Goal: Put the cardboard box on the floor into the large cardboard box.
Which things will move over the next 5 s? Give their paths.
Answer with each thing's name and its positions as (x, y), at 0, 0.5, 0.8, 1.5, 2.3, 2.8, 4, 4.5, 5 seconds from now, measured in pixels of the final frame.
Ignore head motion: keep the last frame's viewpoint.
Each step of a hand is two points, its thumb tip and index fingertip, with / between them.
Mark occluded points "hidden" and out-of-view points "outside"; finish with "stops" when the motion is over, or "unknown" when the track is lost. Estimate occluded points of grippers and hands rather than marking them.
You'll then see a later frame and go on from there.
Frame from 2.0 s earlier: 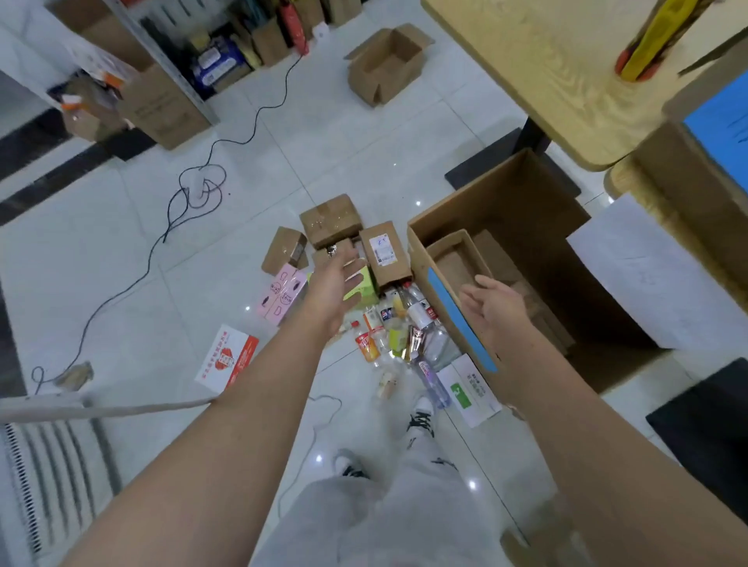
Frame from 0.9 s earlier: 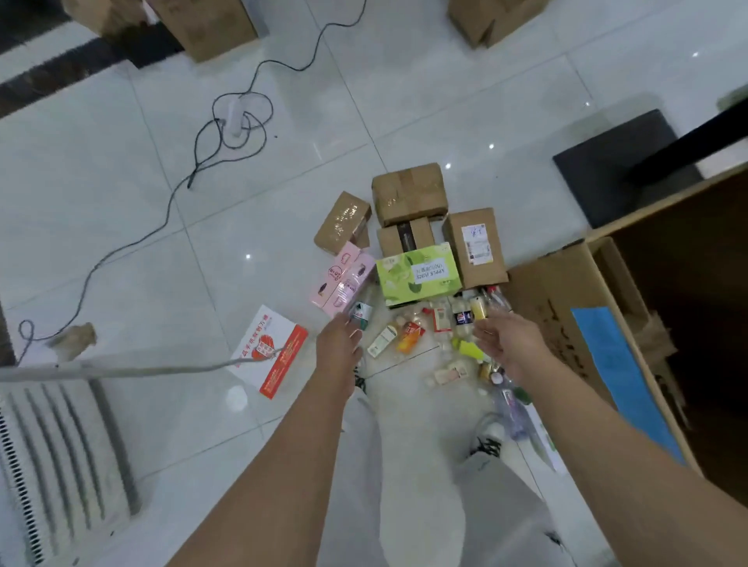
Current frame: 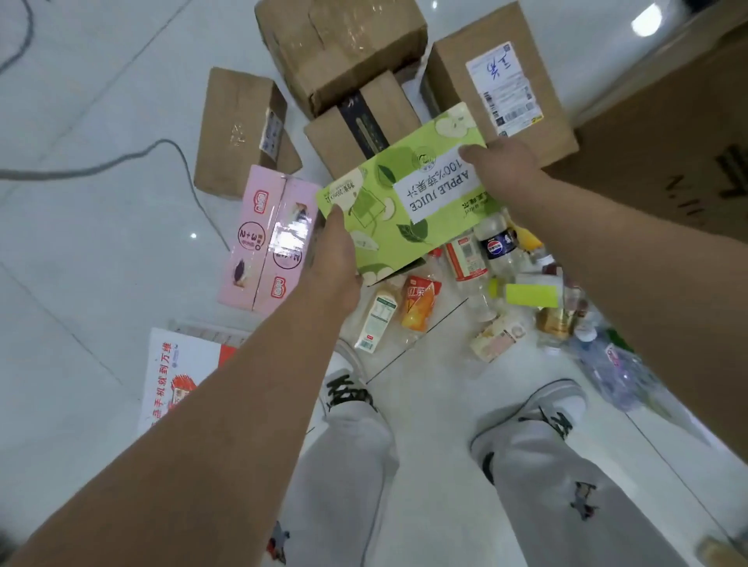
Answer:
green apple juice carton: (409, 194) (467, 87) hidden hidden outside outside outside stops
brown box with large white shipping label: (500, 93) (500, 93) (500, 93) (500, 93) (500, 93) (500, 93) (500, 93) (498, 87) outside

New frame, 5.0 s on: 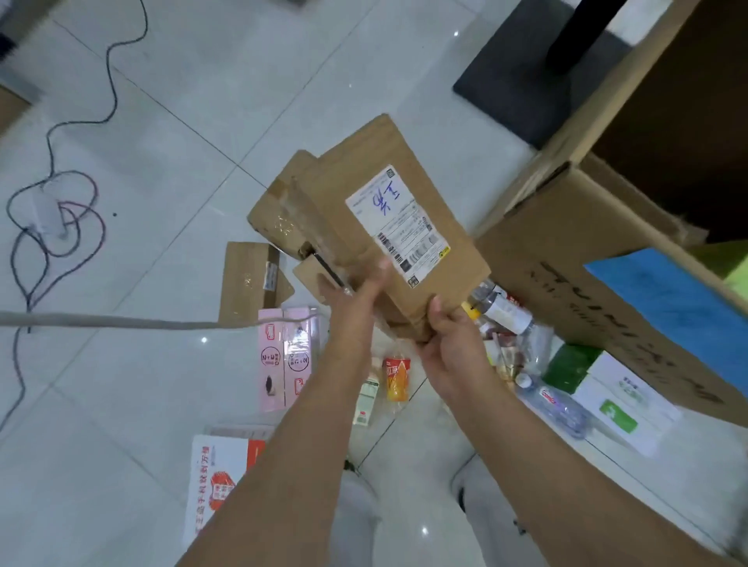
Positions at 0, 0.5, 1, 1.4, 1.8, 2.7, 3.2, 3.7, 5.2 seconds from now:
brown box with large white shipping label: (392, 224) (609, 105) outside (641, 116) stops
pink snack box: (286, 357) (286, 357) (286, 357) (286, 357) (286, 357) (286, 357) (286, 357) (295, 349) (706, 153)
left hand: (395, 260)/(332, 265) outside/(729, 23) outside/(744, 190) outside outside (223, 342)/(251, 330) unknown
right hand: (429, 299)/(420, 286) outside outside outside outside (254, 311)/(254, 292) (279, 346)/(285, 333) (296, 369)/(303, 364) unknown

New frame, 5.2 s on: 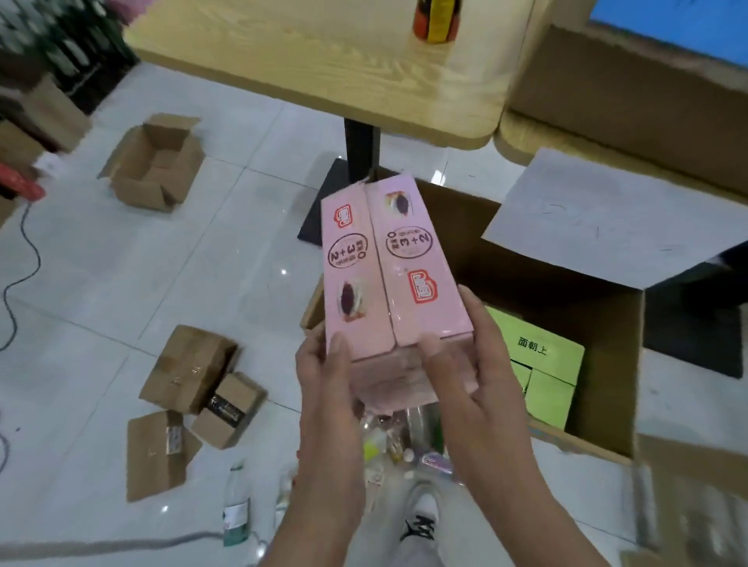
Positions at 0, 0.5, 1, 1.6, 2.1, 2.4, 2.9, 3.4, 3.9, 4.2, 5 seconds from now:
pink snack box: (392, 286) (461, 268) (453, 249) stops
white and red box with heart logo: outside outside outside outside outside outside outside outside outside outside (382, 522)
left hand: (352, 338)/(344, 312) (443, 267)/(475, 272) (411, 296)/(440, 301) outside/(171, 538) outside outside outside outside outside unknown
right hand: (419, 337)/(443, 283) (486, 249)/(484, 213) (428, 324)/(419, 298) (207, 539)/(205, 504) outside outside outside outside outside unknown

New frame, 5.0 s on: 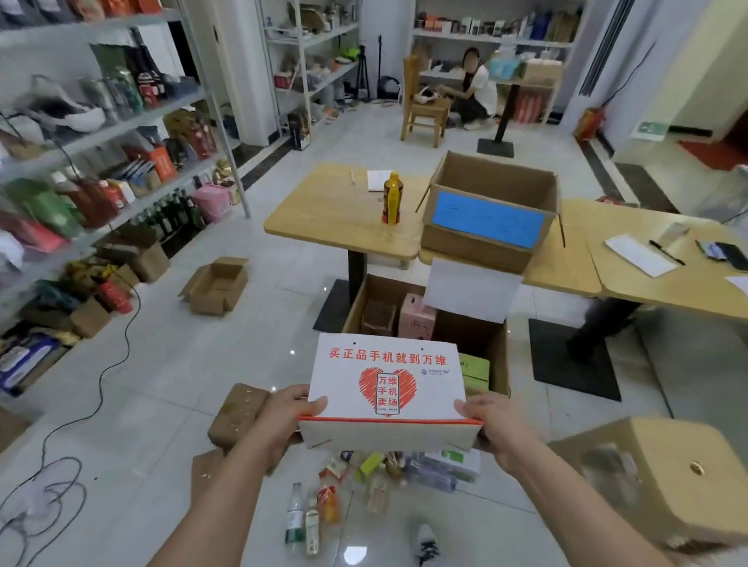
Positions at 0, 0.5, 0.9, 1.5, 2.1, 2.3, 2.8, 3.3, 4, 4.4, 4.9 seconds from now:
white and red box with heart logo: (387, 389) (431, 367) (426, 349) stops
small brown box with clear tape and side label: (206, 472) (206, 472) (206, 472) (206, 472) (206, 472) (206, 472) (206, 472) (210, 478) (270, 348) (331, 304) (390, 310)
left hand: (328, 402)/(327, 396) (367, 331)/(364, 332) (369, 323)/(366, 327) (305, 379)/(297, 381) (164, 453)/(166, 450) (150, 453)/(153, 447) (201, 485)/(196, 478) (228, 495)/(193, 490) (274, 377)/(245, 363) (346, 291)/(313, 298) (373, 283)/(387, 291)
right hand: (455, 408)/(456, 411) (490, 358)/(492, 363) (465, 323)/(465, 332) (356, 356)/(352, 355) (247, 411)/(248, 410) (215, 444)/(214, 444) (220, 466)/(218, 472) (242, 478)/(239, 484) (261, 369)/(284, 352) (334, 313)/(350, 296) (432, 323)/(412, 333)

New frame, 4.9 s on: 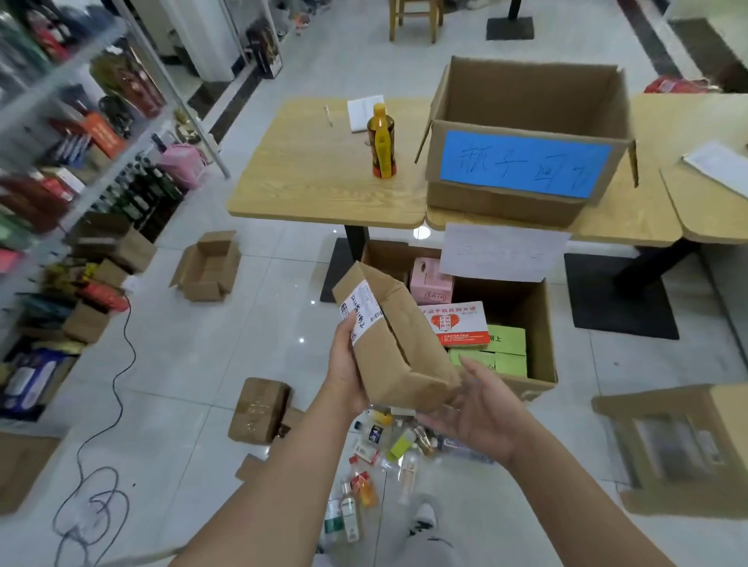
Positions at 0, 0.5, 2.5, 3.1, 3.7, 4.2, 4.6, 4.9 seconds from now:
small brown box with clear tape and side label: (394, 339) (401, 298) hidden hidden (380, 315) stops
small brown box with black tape: (292, 421) (292, 421) (292, 421) (305, 444) (302, 346) (357, 375) (425, 288) (408, 316)
left hand: (362, 313)/(386, 317) (346, 310)/(349, 316) (283, 474)/(285, 480) (285, 455)/(284, 465) (224, 345)/(238, 355) (281, 327)/(289, 339) (321, 312)/(321, 316) (303, 335)/(308, 340)
right hand: (455, 362)/(427, 375) (427, 305)/(440, 312) (300, 433)/(307, 428) (307, 424)/(312, 424) (306, 328)/(321, 338) (376, 387)/(368, 404) (430, 314)/(430, 334) (367, 349)/(385, 361)

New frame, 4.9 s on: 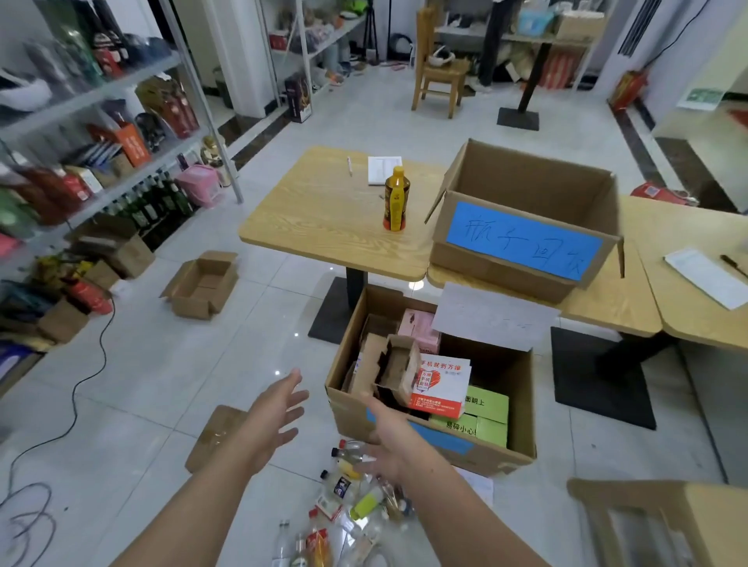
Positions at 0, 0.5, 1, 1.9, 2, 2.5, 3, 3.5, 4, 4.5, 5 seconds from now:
worn brown box with clear tape: (215, 437) (215, 437) (215, 437) (228, 438) (230, 444) (244, 400) (246, 424) (335, 513) (476, 447) (523, 369) (522, 371)
left hand: (298, 370)/(299, 376) (210, 375)/(227, 380) (79, 453)/(86, 450) (214, 449)/(209, 459) (218, 452)/(214, 464) (229, 411)/(228, 420) (259, 415)/(215, 428) (309, 519)/(312, 498) (452, 460)/(451, 456) (478, 397)/(457, 388) (466, 415)/(453, 402)
right hand: (358, 394)/(372, 408) (270, 378)/(284, 373) (185, 431)/(188, 426) (230, 451)/(238, 456) (230, 459)/(235, 459) (245, 427)/(249, 421) (251, 482)/(251, 480) outside/(371, 528) (485, 498)/(491, 488) (523, 372)/(529, 371) (483, 396)/(480, 383)

